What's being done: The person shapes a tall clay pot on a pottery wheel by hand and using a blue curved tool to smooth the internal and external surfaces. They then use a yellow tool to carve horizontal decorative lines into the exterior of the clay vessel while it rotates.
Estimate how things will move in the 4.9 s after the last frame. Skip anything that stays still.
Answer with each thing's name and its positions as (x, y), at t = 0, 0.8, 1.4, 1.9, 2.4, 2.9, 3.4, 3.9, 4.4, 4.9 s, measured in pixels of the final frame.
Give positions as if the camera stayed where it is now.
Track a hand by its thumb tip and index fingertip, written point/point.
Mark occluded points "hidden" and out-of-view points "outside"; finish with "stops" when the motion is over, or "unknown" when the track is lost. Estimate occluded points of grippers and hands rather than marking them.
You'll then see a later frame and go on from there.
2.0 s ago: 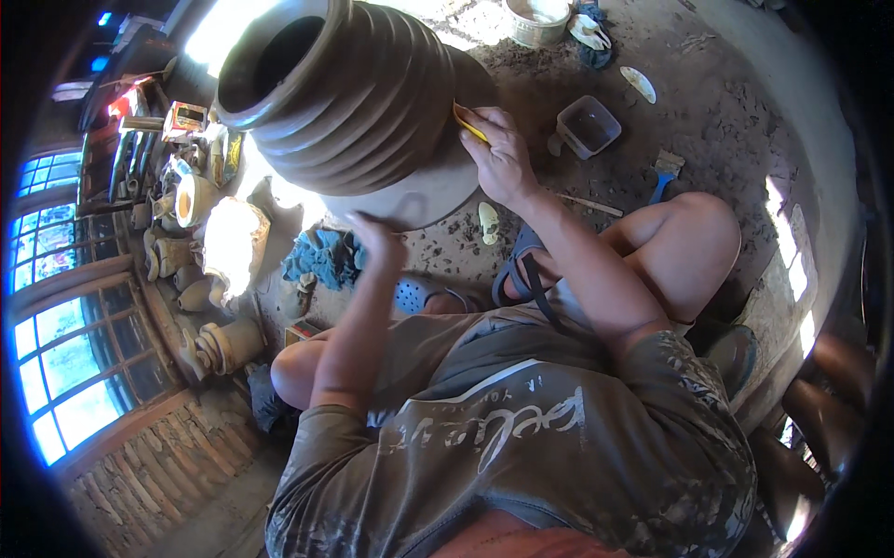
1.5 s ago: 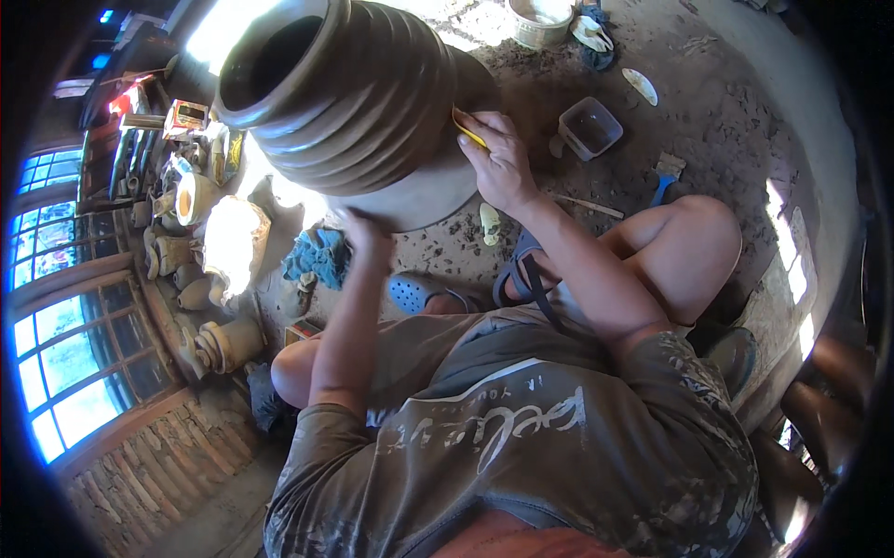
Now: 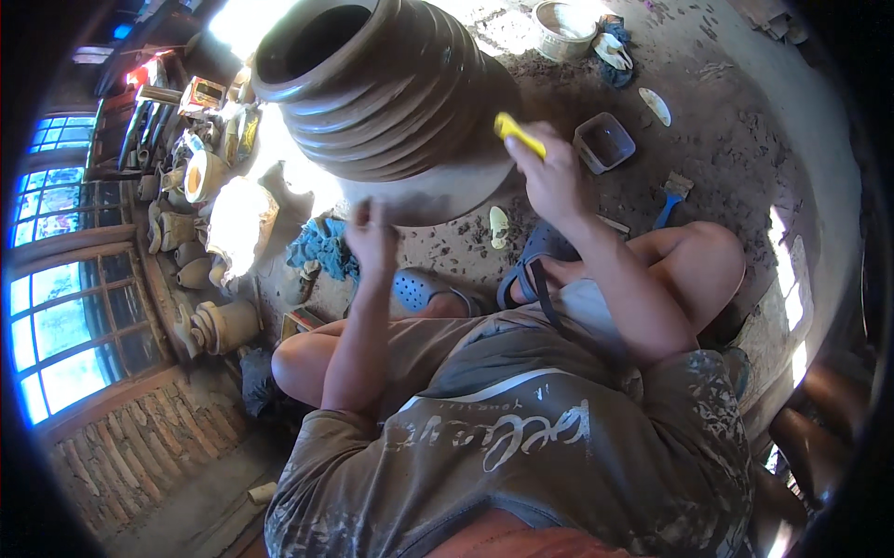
yellow carving tool: (520, 134) (495, 101) (490, 116) (498, 115) (494, 120) (495, 126) (489, 127) (491, 128) (489, 130) (494, 92)
left hand: (378, 199)/(376, 198) (339, 202)/(369, 190) (381, 210)/(400, 207) (386, 210)/(409, 210) (387, 209)/(408, 202) (394, 213)/(414, 210) (406, 209)/(423, 209) (406, 213)/(426, 211) (380, 207)/(402, 200) (388, 211)/(409, 210)
right hand: (505, 144)/(503, 132) (488, 103)/(484, 85) (478, 115)/(478, 98) (486, 112)/(486, 98) (483, 121)/(480, 105) (480, 126)/(478, 111) (480, 125)/(481, 108) (477, 128)/(478, 109) (479, 130)/(479, 112) (480, 94)/(478, 77)

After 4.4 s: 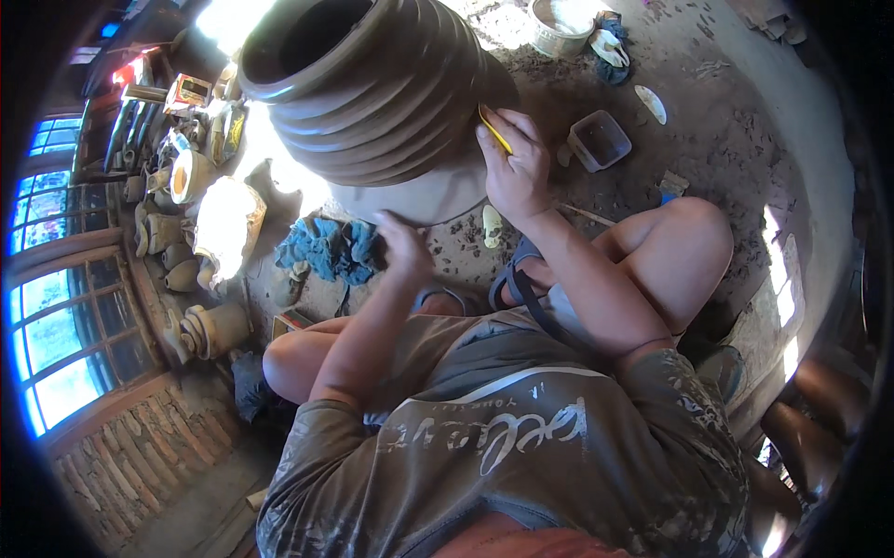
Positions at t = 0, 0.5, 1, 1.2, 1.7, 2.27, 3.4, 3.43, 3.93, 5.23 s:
yellow carving tool: (494, 130) (502, 91) (505, 102) (509, 102) (500, 114) (505, 119) (495, 124) stops
tall ribbed clay pot: (366, 84) (371, 81) (382, 84) (388, 83) (389, 78) (395, 75) (382, 79) (383, 79) (382, 78) (393, 75)
left hand: (376, 204)/(399, 197) (385, 209)/(405, 207) (387, 208)/(406, 204) (415, 212)/(439, 211) (409, 210)/(437, 208) (390, 208)/(421, 204) (354, 199)/(381, 192) (362, 202)/(386, 196) (354, 200)/(374, 190) (461, 213)/(482, 226)
right hand: (484, 130)/(485, 110) (487, 92)/(485, 75) (493, 101)/(491, 84) (496, 102)/(494, 85) (488, 115)/(489, 97) (490, 120)/(490, 101) (486, 123)/(487, 101) (485, 125)/(486, 103) stops

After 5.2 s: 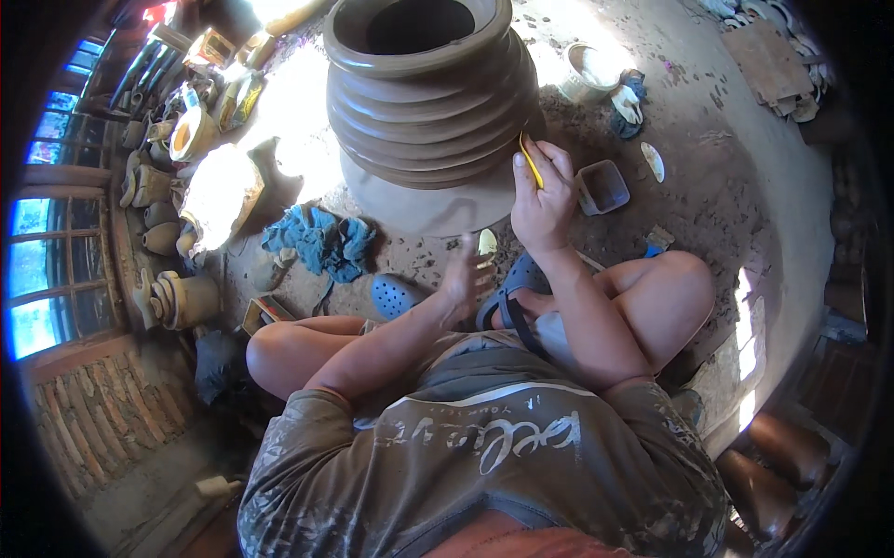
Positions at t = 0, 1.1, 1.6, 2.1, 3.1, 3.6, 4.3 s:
yellow carving tool: (531, 160) (558, 123) (557, 126) (544, 138) (539, 139) (539, 146) (531, 148)
tall ribbed clay pot: (430, 84) (453, 80) (451, 85) (446, 86) (433, 88) stops
round gray pottery wheel: (437, 179) (456, 175) (453, 177) (450, 178) (440, 180) stops
left hand: (465, 231)/(480, 247) (420, 219)/(444, 227) (429, 222)/(451, 233) (443, 226)/(461, 238) (433, 228)/(453, 237) (416, 218)/(436, 225) (375, 206)/(393, 206)
right hand: (519, 158)/(526, 139) (546, 117)/(546, 101) (544, 122)/(543, 105) (532, 134)/(536, 116) (529, 137)/(532, 119) (530, 143)/(533, 125) (520, 145)/(524, 126)

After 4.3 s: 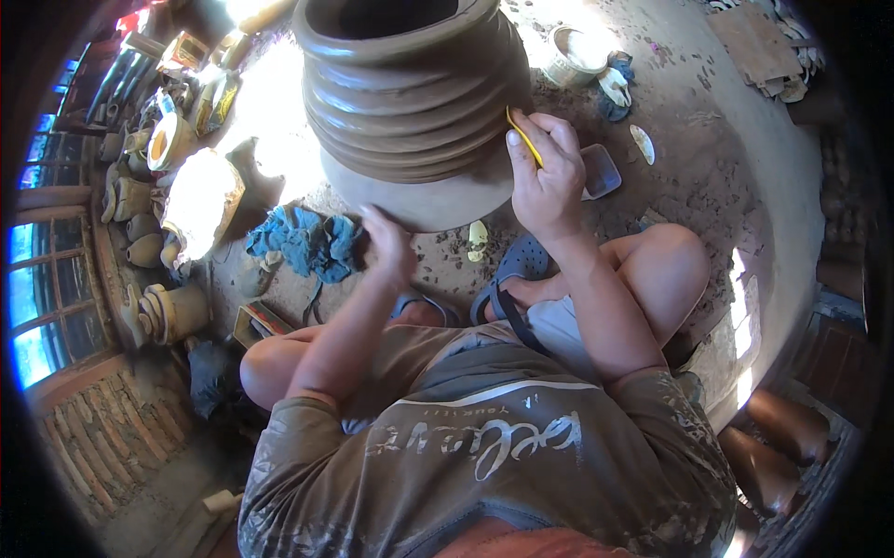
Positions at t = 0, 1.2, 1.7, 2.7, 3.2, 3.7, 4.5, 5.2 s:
yellow carving tool: (525, 138) (521, 142) (558, 175) (594, 163) (593, 137) (588, 93) (547, 96) (546, 112)
tall ribbed clay pot: (412, 80) (412, 76) (430, 69) (372, 89) (367, 106) (400, 77) (411, 71) (417, 79)
round gray pottery wheel: (425, 173) (425, 171) (438, 164) (428, 179) (433, 191) (426, 174) stops
left hand: (361, 203)/(379, 201) (335, 177)/(341, 176) (343, 179)/(341, 183) (329, 174)/(323, 174) (349, 187)/(335, 178) (335, 172)/(323, 178) (399, 210)/(412, 212) (436, 221)/(454, 228)
right hand: (513, 136)/(517, 115) (511, 141)/(513, 119) (562, 170)/(553, 171) (597, 166)/(599, 169) (585, 174)/(588, 176) (583, 94)/(579, 92) (540, 98)/(533, 81) (536, 113)/(533, 94)

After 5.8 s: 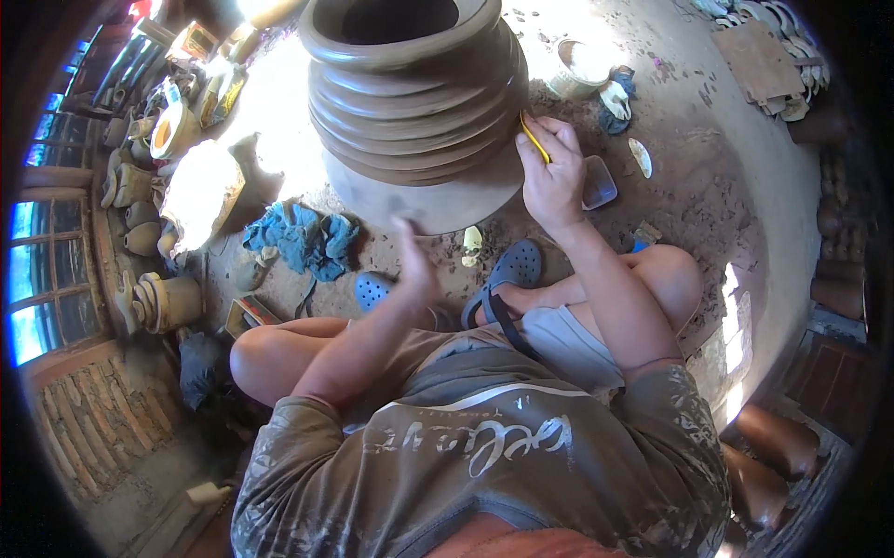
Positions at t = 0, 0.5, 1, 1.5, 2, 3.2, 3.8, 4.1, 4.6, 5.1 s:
yellow carving tool: (534, 138) (579, 114) (561, 107) (537, 112) (533, 123) (538, 127) (538, 138) (528, 134) (522, 143) (543, 131)
left hand: (397, 218)/(424, 221) (400, 223)/(419, 229) (315, 158)/(336, 163) (443, 233)/(460, 243) (405, 222)/(418, 224) (432, 229)/(443, 244) (444, 220)/(460, 230) (366, 204)/(383, 205) (414, 216)/(416, 224) (314, 175)/(331, 174)
right hand: (523, 137)/(524, 117) (570, 123)/(568, 117) (549, 103)/(547, 91) (528, 110)/(523, 91) (520, 124)/(520, 104) (523, 130)/(524, 111) (523, 137)/(525, 119) (518, 136)/(520, 118) (508, 146)/(513, 126) (531, 132)/(529, 120)

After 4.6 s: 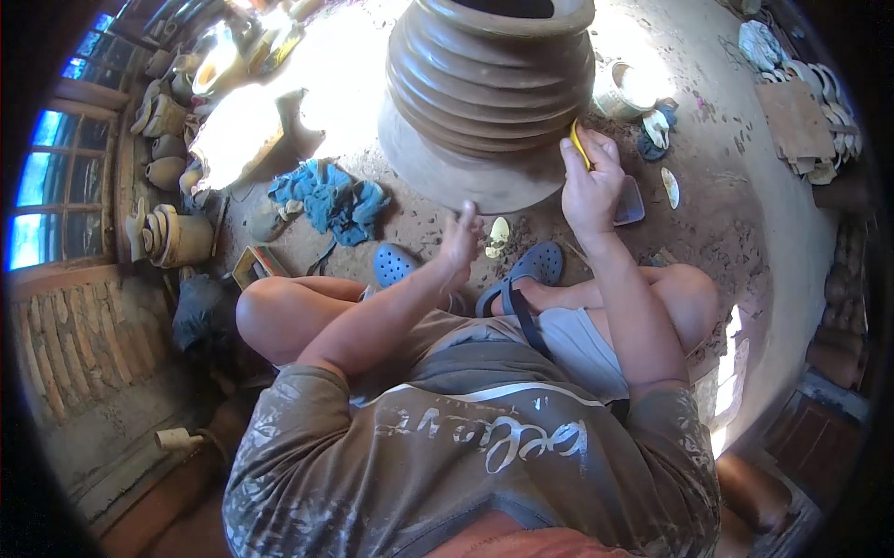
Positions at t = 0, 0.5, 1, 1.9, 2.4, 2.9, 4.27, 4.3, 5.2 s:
yellow carving tool: (580, 144) (598, 139) (587, 140) (574, 145) (598, 144) (618, 101) (620, 116) (618, 115) (608, 121)
tall ribbed clay pot: (490, 67) (474, 69) (468, 75) (458, 72) (469, 73) (496, 88) (508, 92) (506, 92) (495, 90)
round gray pottery wheel: (481, 155) (465, 154) (463, 157) (460, 157) (465, 157) (480, 159) stops
left hand: (456, 194)/(453, 205) (365, 134)/(380, 139) (463, 206)/(474, 223) (477, 211)/(489, 223) (452, 198)/(457, 206) (453, 191)/(451, 204) (399, 158)/(420, 164) (408, 165)/(423, 172) (380, 144)/(406, 150)
right hand: (567, 143)/(574, 126) (588, 136)/(587, 126) (575, 141)/(578, 123) (563, 145)/(572, 129) (585, 143)/(587, 132) (603, 98)/(603, 89) (604, 111)/(603, 95) (602, 109)/(601, 93) (592, 117)/(597, 100)

